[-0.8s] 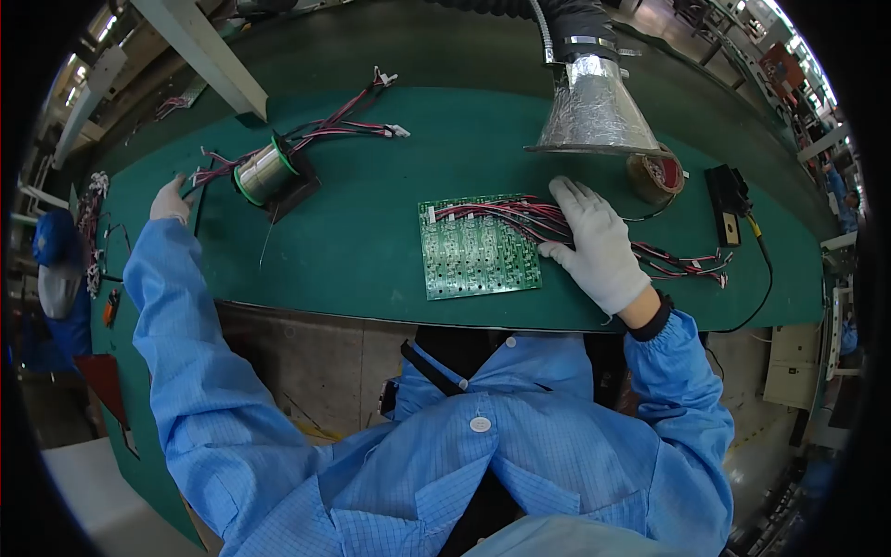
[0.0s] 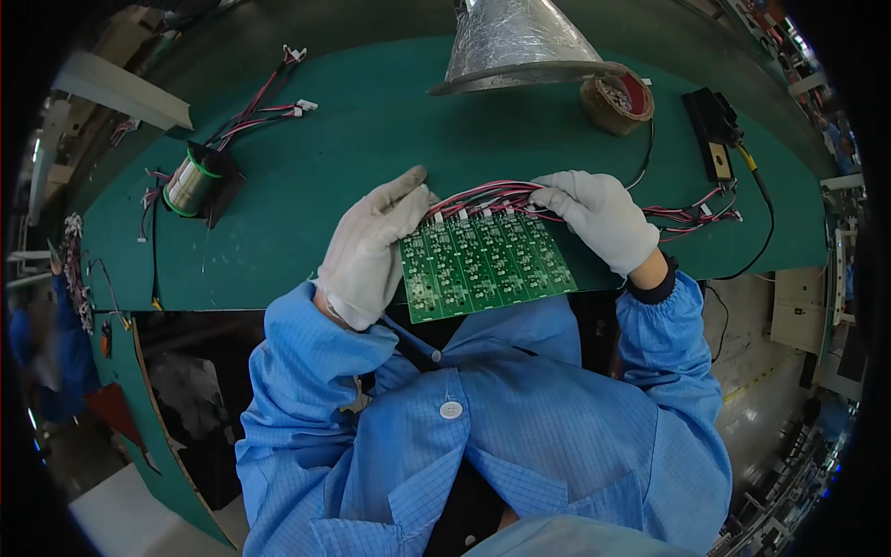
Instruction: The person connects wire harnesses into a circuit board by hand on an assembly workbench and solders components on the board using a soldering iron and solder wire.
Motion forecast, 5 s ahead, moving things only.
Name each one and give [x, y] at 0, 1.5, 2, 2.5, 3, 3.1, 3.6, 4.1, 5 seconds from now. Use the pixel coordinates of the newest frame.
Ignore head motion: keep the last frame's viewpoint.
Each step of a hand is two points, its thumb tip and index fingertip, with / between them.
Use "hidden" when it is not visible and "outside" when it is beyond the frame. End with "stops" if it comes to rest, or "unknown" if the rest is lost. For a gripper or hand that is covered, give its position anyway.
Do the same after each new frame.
green circuit board: [484, 260] [474, 226] [471, 222] [467, 228] [389, 213] [417, 207] [482, 193] [482, 196] [491, 177]
red and black wire harness bundle: [578, 202] [573, 179] [562, 177] [559, 185] [573, 209] [599, 210] [632, 197] [637, 165] [637, 165]
soldering iron: [745, 156] [745, 156] [745, 156] [745, 156] [745, 156] [745, 156] [745, 156] [745, 156] [762, 166]
strand of solder wire: [201, 252] [201, 252] [201, 252] [201, 252] hidden hidden hidden hidden [238, 274]
left hand: [418, 193]/[419, 181] [413, 200]/[431, 163] [384, 186]/[398, 139] [407, 196]/[412, 168] [348, 245]/[338, 205] [359, 246]/[349, 206] [462, 266]/[445, 212] [469, 257]/[445, 210] [249, 302]/[284, 304]
right hand: [539, 197]/[533, 183] [566, 189]/[550, 163] [564, 190]/[550, 163] [562, 203]/[546, 172] [701, 217]/[696, 192] [727, 187]/[733, 171] [669, 160]/[655, 155] [718, 177]/[735, 180] [771, 169]/[761, 153]

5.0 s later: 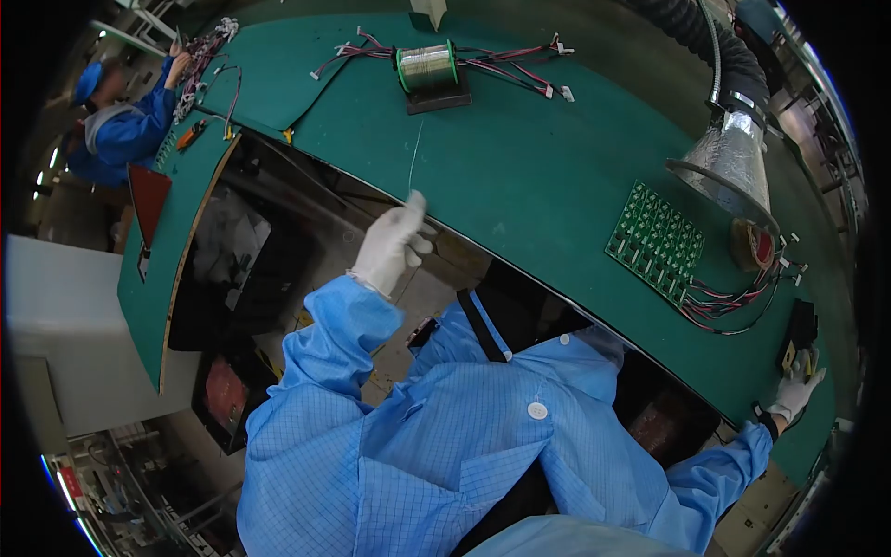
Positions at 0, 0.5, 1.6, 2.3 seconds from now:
soldering iron: [809, 363] [808, 407] [751, 332] [745, 326]
strand of solder wire: [414, 167] [526, 240] [616, 236] [636, 189]
left hand: [415, 194]/[424, 222] [503, 207]/[554, 249] [650, 280]/[653, 273] [678, 252]/[663, 247]
right hand: [814, 368]/[814, 353] [806, 423]/[805, 398] [710, 334]/[728, 338] [738, 321]/[730, 292]

